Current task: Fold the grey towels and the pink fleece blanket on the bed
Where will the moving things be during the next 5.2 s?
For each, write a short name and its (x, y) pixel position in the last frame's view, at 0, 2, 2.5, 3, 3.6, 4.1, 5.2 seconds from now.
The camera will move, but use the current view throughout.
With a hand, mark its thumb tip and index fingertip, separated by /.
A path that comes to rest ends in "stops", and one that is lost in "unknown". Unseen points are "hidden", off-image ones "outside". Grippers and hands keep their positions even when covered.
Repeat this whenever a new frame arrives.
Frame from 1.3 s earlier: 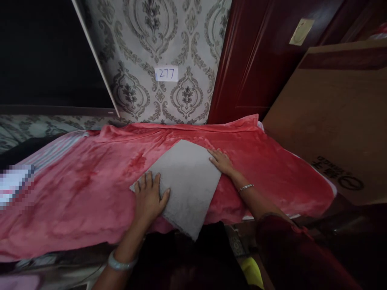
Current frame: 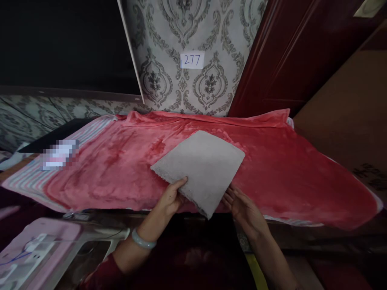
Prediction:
folded grey towel: (201, 169) (210, 145) (221, 143) (375, 206) hidden hidden hidden
right hand: (233, 189)/(227, 183) (229, 170)/(234, 155) (231, 164)/(239, 148) unknown

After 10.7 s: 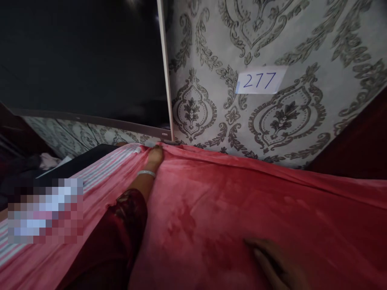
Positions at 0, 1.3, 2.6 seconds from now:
pink fleece blanket: (254, 217) (233, 252) outside
left hand: (159, 149)/(160, 145) (84, 223)/(90, 220) (42, 253)/(44, 252)
right hand: (256, 249)/(246, 242) (260, 285)/(250, 258) unknown

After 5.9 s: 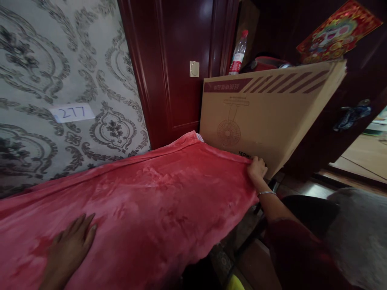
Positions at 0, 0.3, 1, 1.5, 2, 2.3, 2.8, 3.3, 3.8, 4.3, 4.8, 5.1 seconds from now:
pink fleece blanket: (121, 213) (123, 214) (129, 236) stops
right hand: (253, 165)/(251, 160) (257, 168)/(256, 165) (215, 179)/(215, 172) (162, 205)/(160, 195) (164, 209)/(161, 198) (165, 209)/(161, 198) (162, 209)/(160, 198) (151, 209)/(151, 199) (117, 221)/(118, 208) (174, 187)/(177, 179) (111, 255)/(104, 238) (175, 183)/(178, 174)

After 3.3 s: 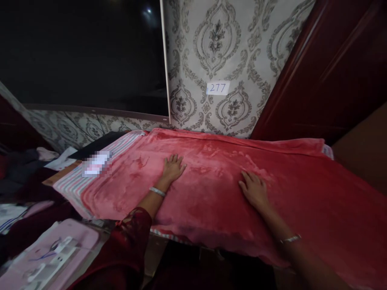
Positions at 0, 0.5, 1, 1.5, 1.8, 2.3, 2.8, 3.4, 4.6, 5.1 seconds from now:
pink fleece blanket: (215, 185) (215, 185) (215, 185) (215, 185) (215, 185) (215, 185) (215, 185) (202, 180) (198, 181) (193, 183)
left hand: (184, 165)/(181, 157) (183, 164)/(184, 158) (182, 161)/(181, 155) (181, 162)/(181, 156) (182, 162)/(181, 156) (180, 162)/(182, 157) (180, 164)/(181, 158) (149, 159)/(150, 158) (133, 143)/(134, 140) (128, 138)/(130, 135)
right hand: (239, 180)/(239, 172) (215, 170)/(215, 163) (268, 177)/(272, 172) (212, 186)/(208, 174) (271, 175)/(277, 169) (182, 207)/(175, 194) (209, 181)/(207, 170) (210, 182)/(207, 173) (203, 175)/(204, 165) (195, 165)/(193, 167)

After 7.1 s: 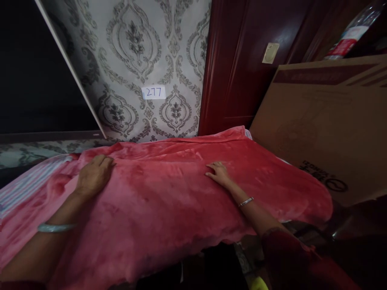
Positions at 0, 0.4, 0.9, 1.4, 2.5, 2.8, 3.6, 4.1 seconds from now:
pink fleece blanket: (172, 193) (170, 196) (171, 199) (171, 201) (175, 204) (172, 205) (174, 202) (169, 199)
left hand: (112, 162)/(112, 163) (114, 166)/(114, 168) (120, 179)/(120, 182) (97, 182)/(99, 183) (58, 207)/(60, 203) (56, 225)/(64, 219) (67, 221)/(70, 223) (50, 194)/(57, 193)
right hand: (206, 173)/(205, 166) (215, 163)/(210, 164) (214, 167)/(218, 169) (219, 175)/(219, 175) (229, 179)/(232, 179) (230, 187)/(231, 185) unknown

